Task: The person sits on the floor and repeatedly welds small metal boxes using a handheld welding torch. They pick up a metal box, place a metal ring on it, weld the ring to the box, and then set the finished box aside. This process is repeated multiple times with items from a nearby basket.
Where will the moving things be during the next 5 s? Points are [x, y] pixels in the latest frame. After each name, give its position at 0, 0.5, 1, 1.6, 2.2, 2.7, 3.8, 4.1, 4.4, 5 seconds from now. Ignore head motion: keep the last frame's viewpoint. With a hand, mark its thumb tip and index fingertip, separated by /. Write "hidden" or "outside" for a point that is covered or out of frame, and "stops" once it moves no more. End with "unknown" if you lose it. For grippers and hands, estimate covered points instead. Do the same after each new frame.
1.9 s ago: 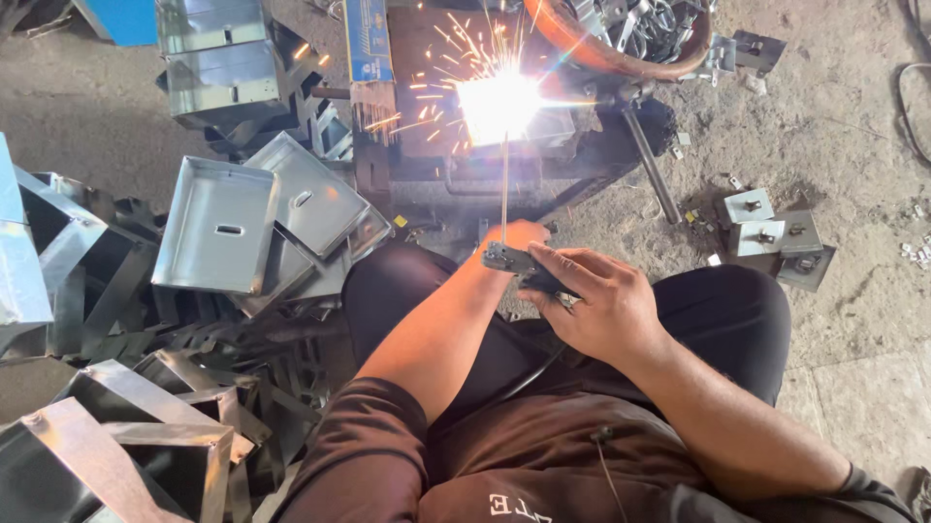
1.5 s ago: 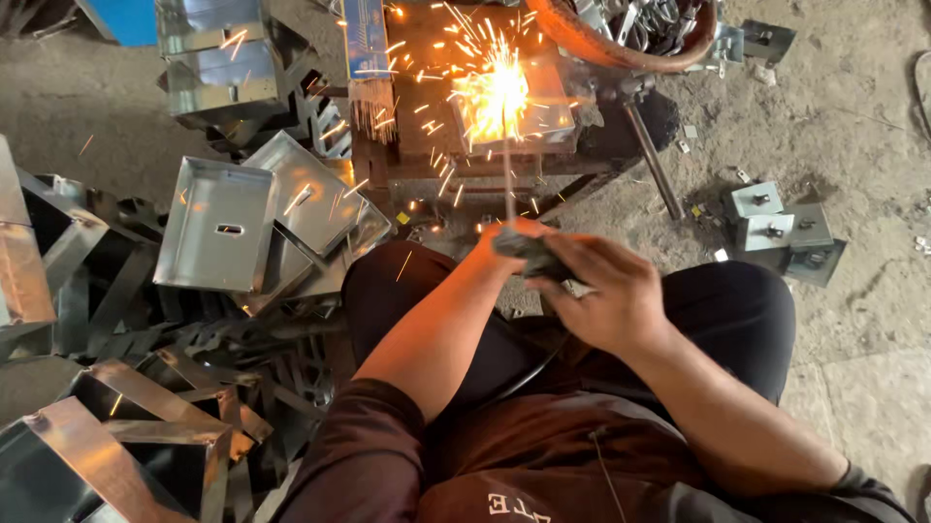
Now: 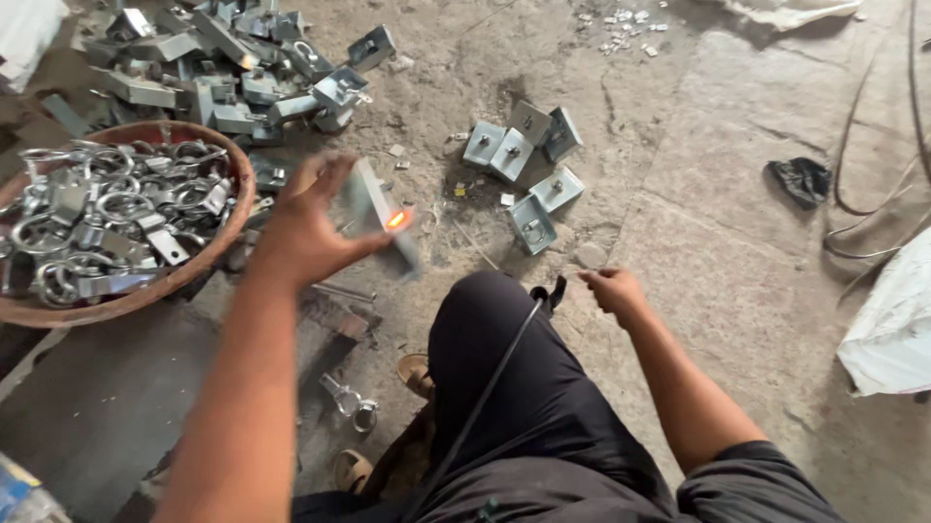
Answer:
metal box with welded ring: [381, 218] hidden hidden [676, 153] stops
slotted metal box: hidden hidden outside outside [176, 441] [199, 407] [179, 430] stops
metal ring with strap: hidden hidden hidden hidden hidden hidden hidden hidden [251, 227] [327, 342]
left hand: [384, 243]/[349, 159] [160, 451]/[91, 470] outside outside [206, 411]/[208, 428] [141, 428]/[184, 417] [232, 234]/[217, 238] [263, 183]/[242, 204] [257, 224]/[245, 231] [348, 393]/[318, 364]
right hand: [583, 275]/[590, 290] [535, 211]/[540, 220] [331, 259]/[341, 261] [355, 285]/[362, 280] [329, 311]/[328, 303] [333, 303]/[338, 297] [316, 348]/[313, 334] [330, 332]/[326, 319] [337, 285]/[346, 286] [315, 300]/[289, 314]

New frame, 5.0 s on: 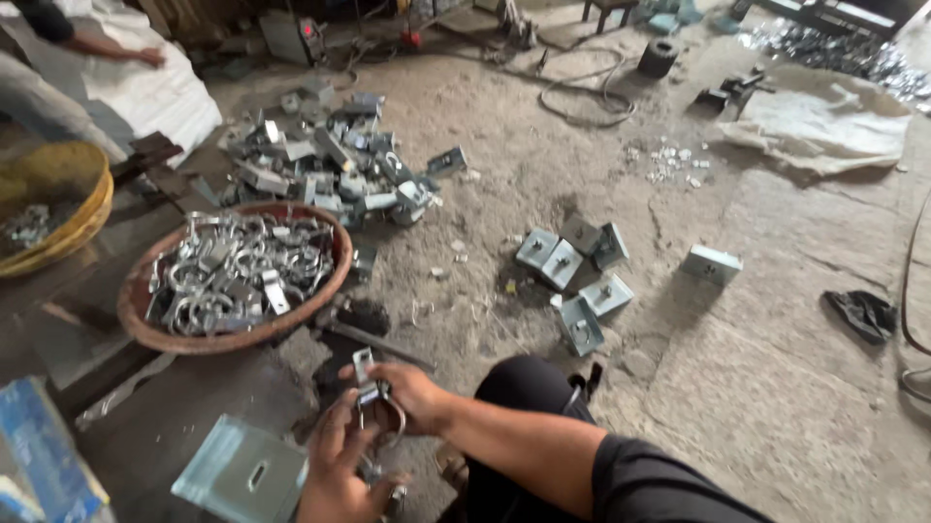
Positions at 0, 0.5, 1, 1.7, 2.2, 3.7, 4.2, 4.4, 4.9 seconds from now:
black welding electrode holder: [592, 379] [592, 379] [592, 379] [592, 379] [592, 379] [592, 379] [574, 358] [561, 302] [379, 381]
slotted metal box: [247, 472] [247, 472] [259, 472] [264, 465] [268, 471] [222, 443] [219, 433] [231, 427] [232, 428]
metal ring with strap: [377, 402] [305, 472] [221, 468] [222, 462] [231, 468] [197, 444] [209, 437] stops
steel ball-peen hammer: [375, 343] [375, 343] [354, 334] [343, 332] [313, 448] [356, 347] stops
left hand: [393, 449]/[371, 418] [275, 470]/[272, 478] [187, 456]/[183, 458] [192, 450]/[190, 447] [212, 453]/[207, 447] [201, 434]/[188, 440] [202, 425]/[189, 441] [207, 420]/[202, 426] [195, 428]/[192, 426]
right hand: [369, 366]/[345, 376] [332, 443]/[326, 472] [390, 348]/[384, 318] [366, 383]/[365, 397] [354, 462]/[373, 458] [531, 327]/[548, 310] [568, 348]/[568, 346] [579, 289]/[577, 266] [397, 380]/[412, 343]

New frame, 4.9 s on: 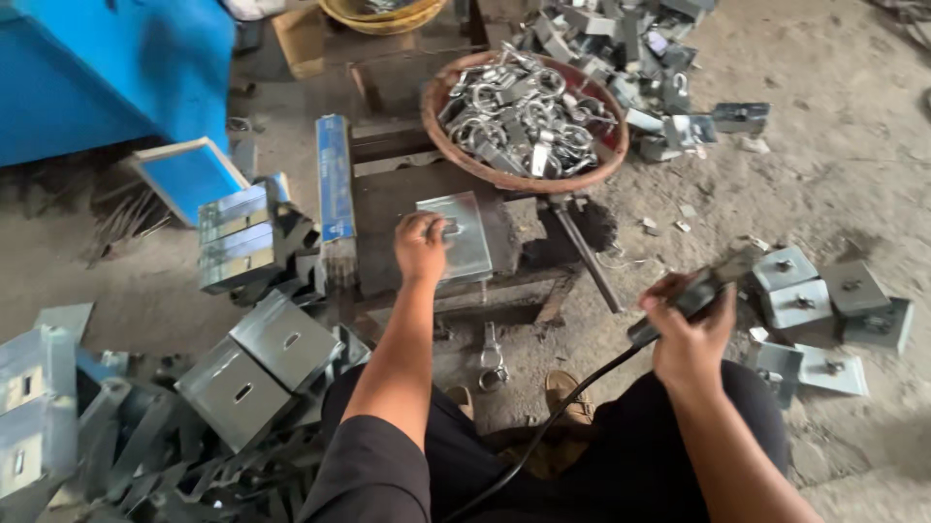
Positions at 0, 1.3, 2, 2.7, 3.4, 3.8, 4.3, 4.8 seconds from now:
black welding electrode holder: [695, 293] [597, 306] [596, 304] [601, 303] [592, 296] [596, 290] [654, 293] [683, 301]
slotted metal box: [455, 238] [446, 231] [447, 229] [442, 232] [444, 231] [444, 225] [442, 236] [428, 228]
left hand: [441, 219]/[439, 216] [434, 216]/[430, 213] [430, 217]/[427, 210] [432, 217]/[413, 205] [425, 215]/[406, 202] [428, 212]/[407, 200] [465, 263]/[395, 253] [382, 276]/[431, 265]
right hand: [651, 301]/[689, 281] [588, 325]/[613, 297] [587, 323]/[613, 296] [593, 320]/[616, 291] [588, 316]/[609, 286] [594, 311]/[614, 286] [640, 284]/[665, 260] [659, 275]/[676, 252]

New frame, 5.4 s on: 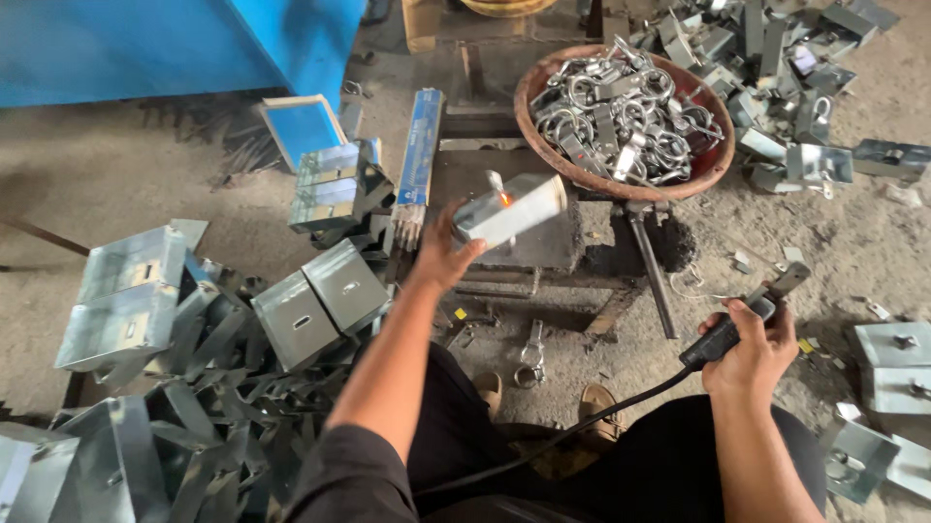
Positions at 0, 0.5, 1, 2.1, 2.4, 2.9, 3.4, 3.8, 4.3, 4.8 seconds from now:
black welding electrode holder: [742, 320] [692, 315] [678, 307] [676, 308] [675, 305] [683, 302] [474, 383] [455, 351] stops
slotted metal box: [509, 211] [505, 233] [507, 226] [506, 229] [507, 224] [499, 222] stops
metal ring with strap: [498, 189] [505, 228] hidden hidden hidden [503, 216] [503, 216] hidden hidden hidden
left hand: [484, 246]/[458, 199] [455, 276]/[453, 204] [456, 272]/[455, 198] [457, 272]/[454, 196] [457, 270]/[454, 196] [501, 289]/[474, 258] [553, 369]/[556, 350] [559, 369]/[563, 348] [564, 370]/[570, 344] [565, 368]/[572, 339]
right hand: [738, 305]/[755, 297] [666, 312]/[692, 304] [657, 307]/[677, 284] [655, 306]/[672, 283] [655, 305]/[671, 283] [682, 302]/[705, 271] [465, 403]/[476, 362] [455, 377]/[459, 338] [452, 368]/[454, 332] [453, 369]/[454, 331]

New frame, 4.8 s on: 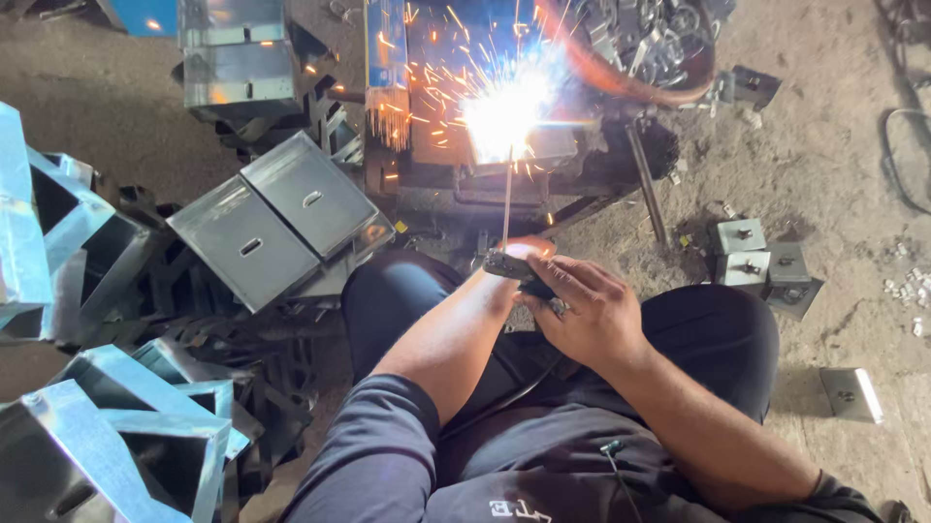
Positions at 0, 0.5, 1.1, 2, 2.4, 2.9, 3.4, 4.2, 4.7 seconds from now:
black welding electrode holder: [527, 273] [532, 269] [649, 224] [740, 390] [736, 372] stops
slotted metal box: [521, 131] [521, 131] [521, 131] [540, 135] [760, 244] [754, 316] stops
slotted metal box: [308, 195] [308, 195] [308, 195] [308, 195] [308, 195] [308, 195] [340, 190] [507, 193] [511, 210]
left hand: [553, 290]/[551, 262] [557, 289]/[556, 258] [555, 286]/[552, 249] [544, 174]/[558, 95] [806, 268]/[854, 185] [407, 181]/[377, 134] [325, 200]/[312, 189] [522, 181]/[517, 154] [616, 55]/[608, 34]
right hand: [520, 298]/[532, 257] [525, 296]/[535, 252] [637, 222]/[637, 213] [718, 371]/[698, 398] [721, 375]/[710, 393] [770, 331]/[762, 341] [699, 206]/[699, 211] [541, 221]/[541, 219] [547, 215]/[549, 202]

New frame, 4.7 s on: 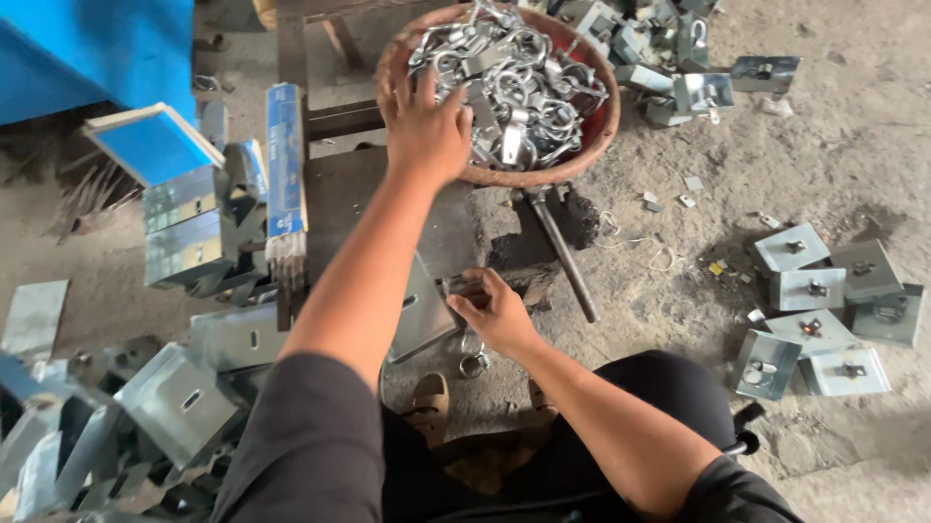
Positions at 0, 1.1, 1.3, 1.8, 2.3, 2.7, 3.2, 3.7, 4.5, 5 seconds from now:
black welding electrode holder: [746, 418] [746, 418] [743, 415] [734, 407] [723, 398] [702, 426] stops
steel ball-peen hammer: [560, 251] [534, 236] [530, 254] [530, 254] [530, 254] [530, 254] [516, 236] [556, 369] [455, 310] [466, 415]
left hand: [469, 115]/[458, 95] [374, 240]/[370, 241] [376, 243]/[370, 242] [383, 244]/[374, 242] [384, 243]/[378, 242] [388, 243]/[385, 243] [383, 242]/[379, 242] [384, 242]/[380, 242] [378, 249]/[372, 240] [374, 242]/[375, 239]
right hand: [452, 300]/[465, 278] [553, 267]/[587, 232] [567, 279]/[607, 233] [754, 455]/[751, 430] [773, 353]/[769, 357] [770, 333]/[795, 348] [562, 262]/[581, 227] [659, 348]/[630, 346] [548, 328]/[554, 333] [483, 360]/[481, 337]

